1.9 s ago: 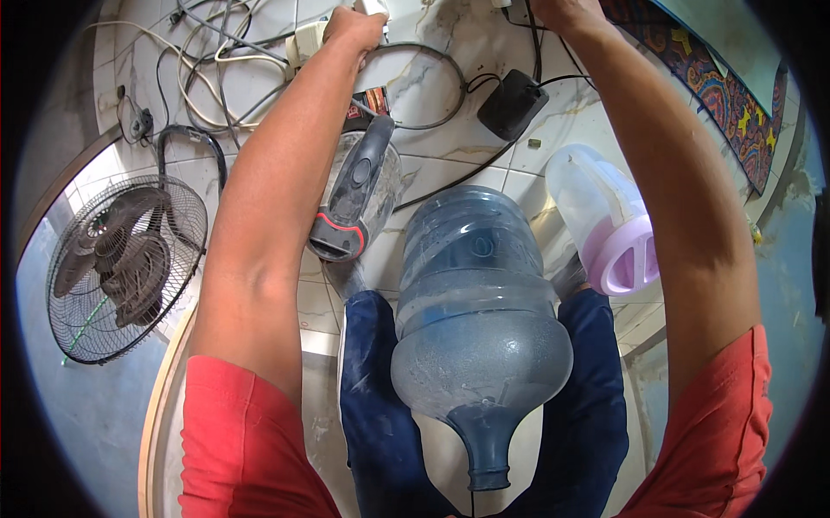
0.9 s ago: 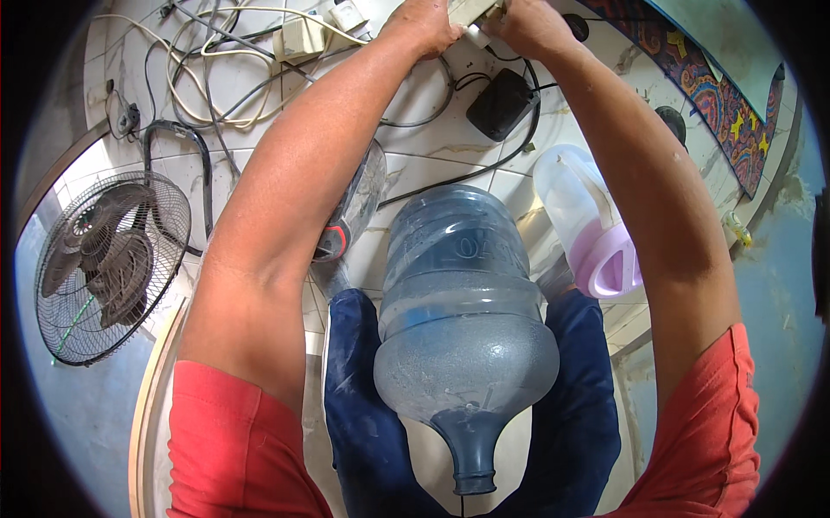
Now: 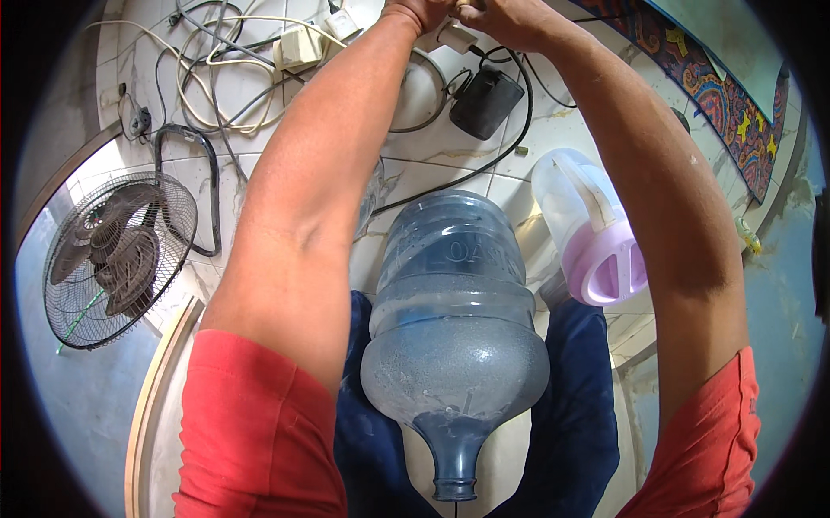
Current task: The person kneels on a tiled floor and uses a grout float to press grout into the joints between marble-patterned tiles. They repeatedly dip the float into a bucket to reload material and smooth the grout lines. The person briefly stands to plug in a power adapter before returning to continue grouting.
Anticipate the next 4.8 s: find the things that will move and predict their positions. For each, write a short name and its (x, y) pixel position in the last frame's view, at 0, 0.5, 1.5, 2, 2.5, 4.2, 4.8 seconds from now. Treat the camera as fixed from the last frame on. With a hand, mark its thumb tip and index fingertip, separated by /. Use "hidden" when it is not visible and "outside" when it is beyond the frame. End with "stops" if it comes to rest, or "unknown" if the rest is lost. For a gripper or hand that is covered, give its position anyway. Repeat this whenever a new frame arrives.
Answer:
cream power strip: (437, 31) (471, 16) (452, 7) (464, 10) (455, 9) (444, 13) (444, 13)
white power adapter: (341, 25) (341, 25) (366, 8) hidden hidden outside outside
small white charger with black cable: (456, 38) (489, 26) (472, 15) (486, 12) hidden (454, 17) (454, 17)
left hand: outside outside (373, 5)/(331, 8) outside outside (457, 66)/(454, 40) (490, 134)/(480, 119)
right hand: (472, 20)/(474, 19) (511, 9)/(518, 14) (471, 19)/(507, 19) (502, 14)/(499, 12) (462, 27)/(471, 13) (628, 303)/(633, 271) (558, 379)/(563, 370)

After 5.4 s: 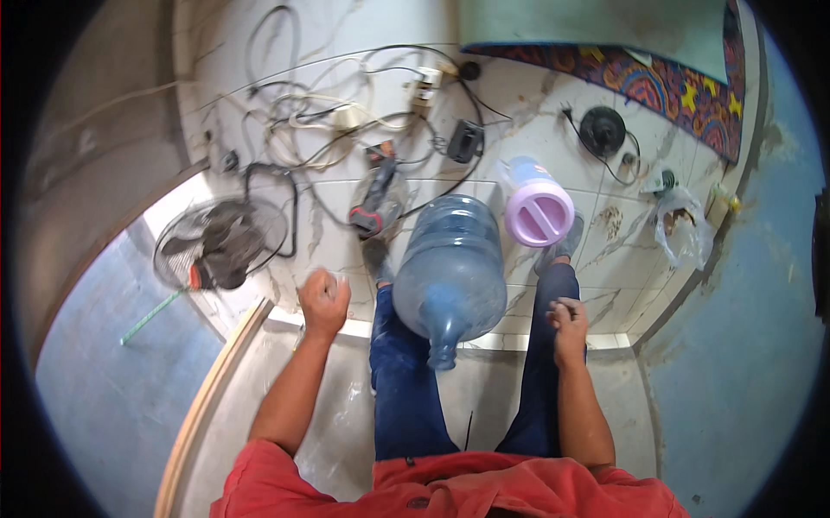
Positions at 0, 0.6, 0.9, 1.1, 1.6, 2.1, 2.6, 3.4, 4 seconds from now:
left hand: (344, 280)/(330, 293) (303, 427)/(302, 430) (333, 443)/(335, 446) (338, 439)/(342, 439) (271, 442)/(275, 448) (250, 432)/(254, 430) (174, 372)/(178, 369) (75, 265)/(78, 260) (75, 224)/(77, 218)
right hand: (559, 305)/(558, 300) (610, 412)/(616, 405) (669, 316)/(671, 294) (276, 434)/(299, 365) (261, 318)/(264, 306) (183, 283)/(186, 275) (94, 295)/(95, 286) (80, 257)/(82, 254) (52, 179)/(56, 171)

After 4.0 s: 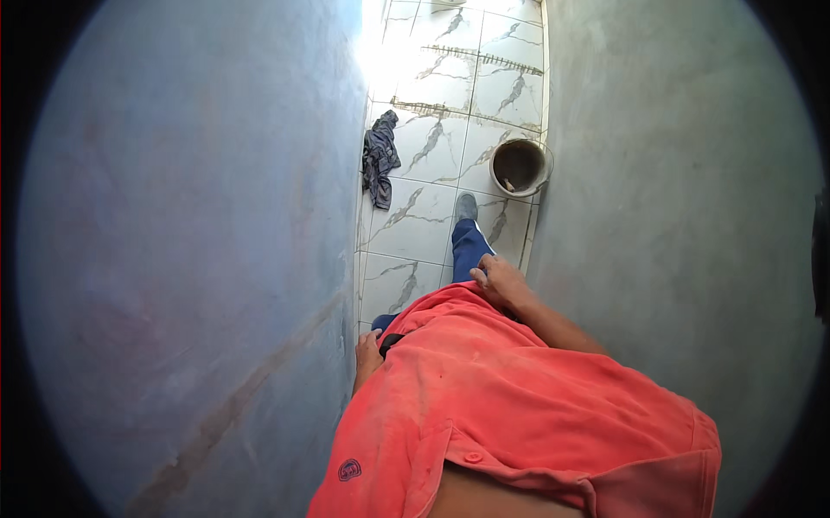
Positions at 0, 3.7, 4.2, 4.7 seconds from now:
putty knife with wooden handle: hidden (521, 188) (517, 176) (440, 89)
right hand: (475, 270)/(485, 264) (526, 189)/(522, 190) (522, 174)/(518, 176) (446, 91)/(440, 91)

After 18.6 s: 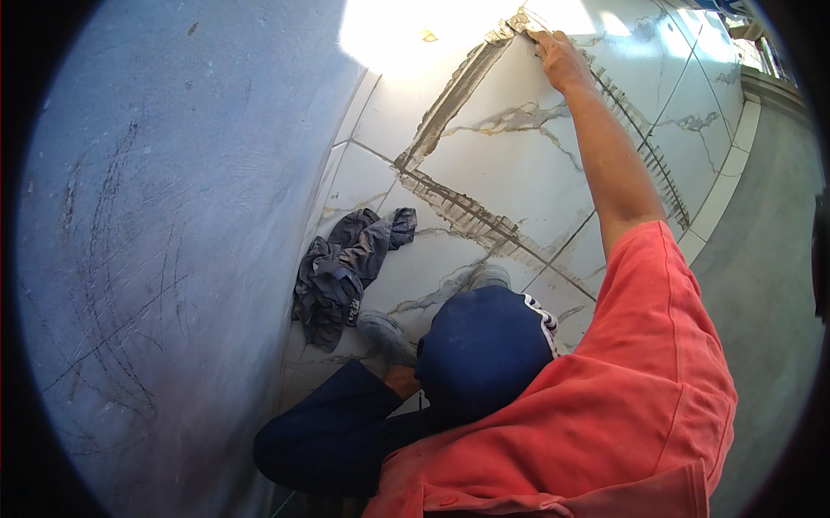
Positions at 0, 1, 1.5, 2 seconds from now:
putty knife with wooden handle: (530, 36) (532, 22) (521, 47) (505, 103)
right hand: (539, 45)/(531, 32) (539, 30)/(536, 20) (524, 31)/(534, 29) (517, 93)/(507, 92)

